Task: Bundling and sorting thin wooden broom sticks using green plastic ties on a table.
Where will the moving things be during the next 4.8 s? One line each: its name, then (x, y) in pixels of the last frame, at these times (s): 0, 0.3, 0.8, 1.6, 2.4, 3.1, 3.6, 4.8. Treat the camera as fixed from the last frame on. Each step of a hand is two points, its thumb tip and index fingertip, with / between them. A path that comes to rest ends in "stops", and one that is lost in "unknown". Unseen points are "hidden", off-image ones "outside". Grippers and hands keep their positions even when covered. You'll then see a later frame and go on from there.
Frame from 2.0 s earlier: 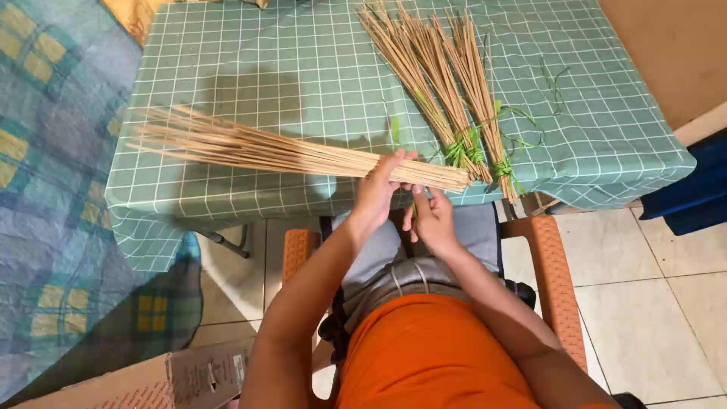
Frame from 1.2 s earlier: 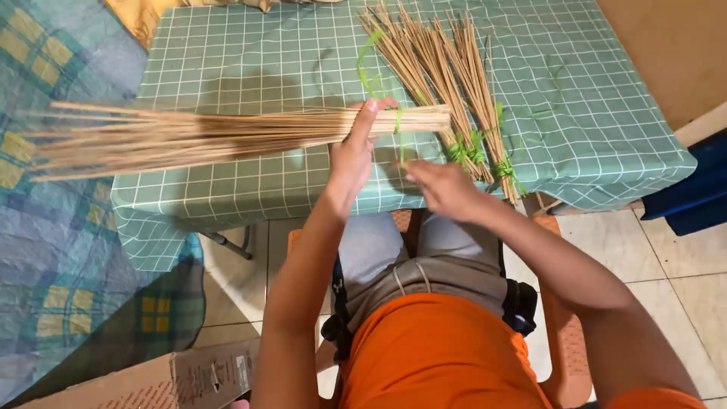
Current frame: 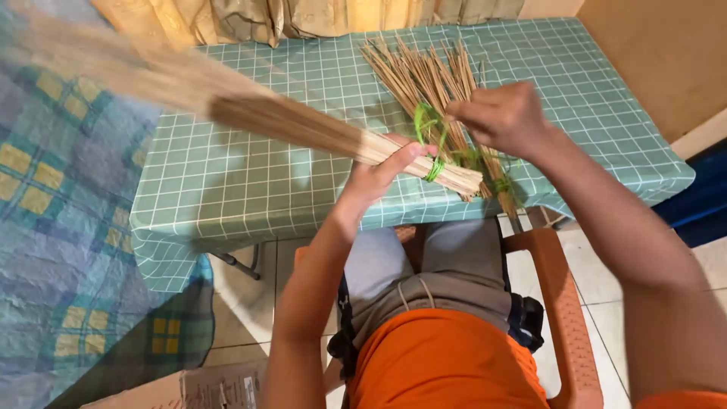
bundle of thin wooden sticks: (273, 118) (267, 126) (252, 125) (253, 154) (233, 166) (251, 170) (254, 174) (270, 164)
green plastic tie: (434, 168) (428, 156) (423, 165) (403, 164) (393, 175) (384, 178) (392, 182) (399, 188)
left hand: (421, 149)/(426, 151) (410, 133)/(422, 137) (407, 139)/(415, 143) (383, 142)/(390, 143) (379, 158)/(379, 156) (365, 162)/(358, 155) (369, 171)/(369, 161) (405, 199)/(405, 173)
right hand: (446, 124)/(449, 120) (422, 203)/(423, 199) (430, 202)/(426, 193) (413, 201)/(412, 208) (414, 167)/(412, 170) (397, 156)/(407, 147) (403, 162)/(402, 158) (416, 168)/(416, 165)

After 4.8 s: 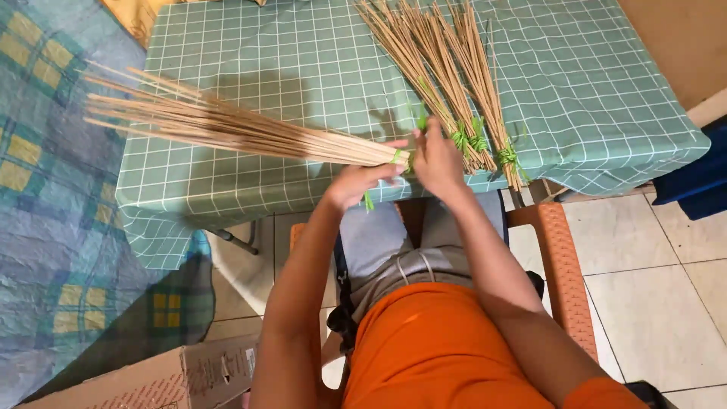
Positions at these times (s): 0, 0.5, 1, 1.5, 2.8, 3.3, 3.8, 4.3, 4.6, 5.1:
bundle of thin wooden sticks: (261, 134) (271, 100) (256, 115) (273, 113) (244, 113) (239, 114) (240, 129) (243, 112) (253, 105) (262, 115)
green plastic tie: (401, 159) (419, 154) (421, 158) (415, 154) (399, 168) (396, 166) (398, 166) (405, 172) (393, 173) (364, 156)
left hand: (407, 172)/(406, 142) (408, 154)/(411, 151) (403, 158)/(403, 148) (399, 151)/(391, 158) (395, 155)/(383, 134) (393, 146)/(391, 135) (402, 142)/(392, 138) (404, 157)/(392, 149) (391, 146)/(373, 136) (351, 130)/(334, 127)
right hand: (419, 137)/(418, 134) (440, 120)/(439, 122) (433, 123)/(433, 126) (431, 129)/(438, 129) (398, 145)/(413, 125) (403, 145)/(391, 147) (401, 154)/(400, 135) (410, 162)/(418, 162) (399, 155)/(407, 169) (401, 155)/(406, 168)

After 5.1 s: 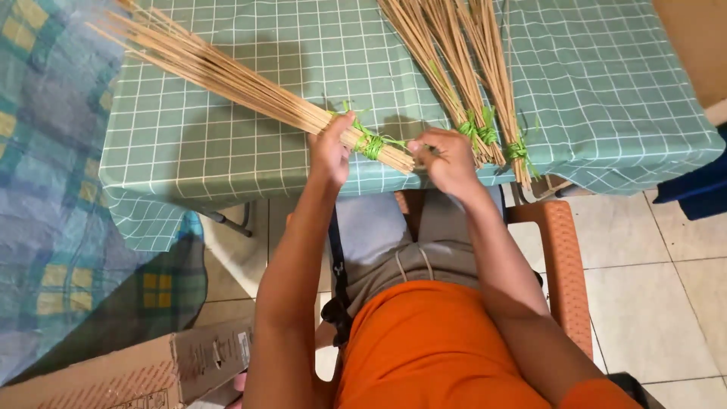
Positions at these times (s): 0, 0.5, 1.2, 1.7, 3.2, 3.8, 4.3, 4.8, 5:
bundle of thin wooden sticks: (261, 94) (291, 20) outside (513, 23) (517, 46) stops
bundle of thin wooden sticks: (429, 68) (429, 68) (429, 68) (438, 48) (382, 42) (302, 119) (305, 115) (314, 117) (311, 115)
green plastic tie: (370, 144) (397, 133) (545, 98) (518, 126) stops
green plastic tie: (470, 131) (470, 131) (470, 131) (470, 131) (452, 128) (414, 96) (435, 100) (427, 90) (472, 95)
left hand: (357, 114)/(338, 110) (383, 111)/(365, 105) (432, 47)/(430, 51) (463, 39)/(452, 41) (380, 99)/(386, 102) (364, 89)/(370, 96) (367, 93)/(377, 100) (359, 95)/(371, 103) (366, 101)/(376, 106)
right hand: (409, 145)/(413, 159) (440, 129)/(444, 124) (525, 100)/(553, 60) (505, 131)/(524, 100) (437, 135)/(451, 123) (423, 103)/(426, 102) (467, 106)/(458, 98) (443, 102)/(489, 78) (438, 101)/(490, 72)

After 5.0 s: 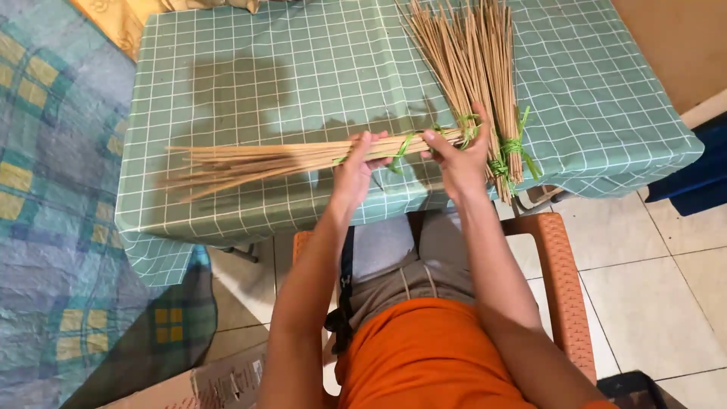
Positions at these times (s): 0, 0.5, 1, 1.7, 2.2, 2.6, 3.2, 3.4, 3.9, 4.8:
bundle of thin wooden sticks: (318, 156) (291, 136) (315, 108) (323, 108) (336, 110) (354, 106) (371, 124) (373, 110) stops
green plastic tie: (463, 133) (532, 110) (423, 161) (423, 161) (420, 131) (412, 119) (407, 109) (413, 106) (389, 140) (377, 154)
left hand: (365, 133)/(374, 137) (334, 129)/(336, 143) (304, 125)/(344, 130) (310, 118)/(350, 131) (333, 119)/(357, 128) (366, 113)/(366, 120) (368, 113)/(367, 129) (366, 116)/(368, 123) (401, 163)/(389, 122) (368, 131)/(370, 134)
right hand: (433, 131)/(478, 101) (513, 97)/(532, 83) (448, 106)/(448, 73) (447, 105)/(462, 106) (430, 137)/(432, 130) (415, 140)/(419, 129) (404, 137)/(412, 112) (415, 123)/(416, 117) (372, 126)/(372, 121) (382, 166)/(382, 139)

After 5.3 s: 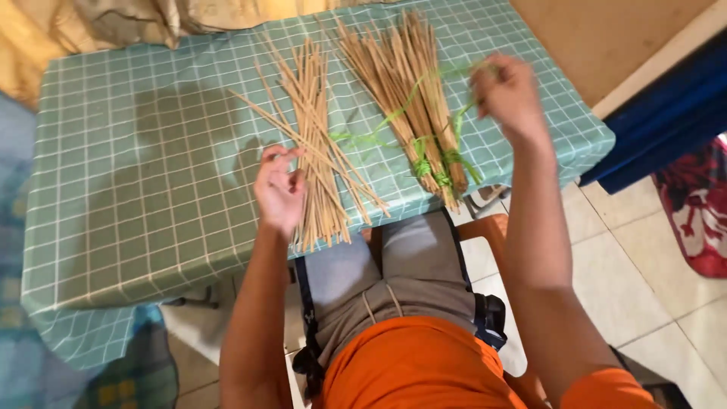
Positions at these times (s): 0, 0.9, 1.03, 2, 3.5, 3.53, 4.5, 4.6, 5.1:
bundle of thin wooden sticks: (391, 105) (394, 99) (391, 99) (226, 178) (244, 192) (244, 191) (229, 189) (227, 186) (205, 179)
green plastic tie: (460, 80) (484, 110) stops
green plastic tie: (421, 166) hidden hidden (347, 170) (361, 165) (362, 164) (376, 172) (372, 173) (366, 182)
left hand: (286, 163)/(282, 154) (282, 159)/(283, 157) (287, 159)/(285, 158) (313, 156)/(317, 158) (306, 163)/(319, 162) (307, 163)/(320, 163) (310, 166)/(319, 169) (307, 166)/(316, 169) (305, 168)/(314, 174)
right hand: (475, 75)/(472, 86) (402, 162)/(424, 161) (402, 166)/(423, 165) (344, 187)/(353, 164) (368, 158)/(375, 146) (367, 160)/(376, 147) (367, 175)/(373, 154) (362, 184)/(370, 153) (360, 191)/(360, 175)

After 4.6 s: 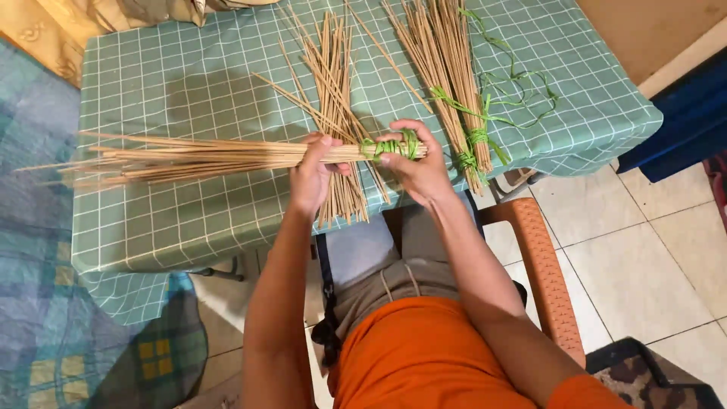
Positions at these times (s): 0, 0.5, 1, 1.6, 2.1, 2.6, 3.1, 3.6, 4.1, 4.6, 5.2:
bundle of thin wooden sticks: (250, 156) (230, 147) (232, 145) (236, 152) (250, 154) (257, 153) (226, 138) (312, 84) (375, 100) (356, 112) (363, 113)
green plastic tie: (393, 147) (386, 156) (395, 154) (416, 148) (571, 40) (526, 51) (496, 60) stops
left hand: (328, 138)/(337, 143) (326, 140)/(335, 147) (317, 136)/(325, 142) (309, 137)/(316, 142) (293, 137)/(293, 138) (302, 137)/(304, 140) (319, 138)/(319, 142) (307, 120)/(318, 131) (319, 131)/(313, 130) (322, 129)/(308, 122) (277, 129)/(280, 130)
right hand: (383, 158)/(392, 125) (381, 165)/(381, 149) (382, 169)/(381, 152) (401, 151)/(396, 143) (542, 25)/(555, 15) (470, 73)/(490, 36) (331, 176)/(321, 130) (363, 158)/(360, 121) (390, 157)/(398, 133) (355, 138)/(373, 122) (444, 146)/(467, 140)

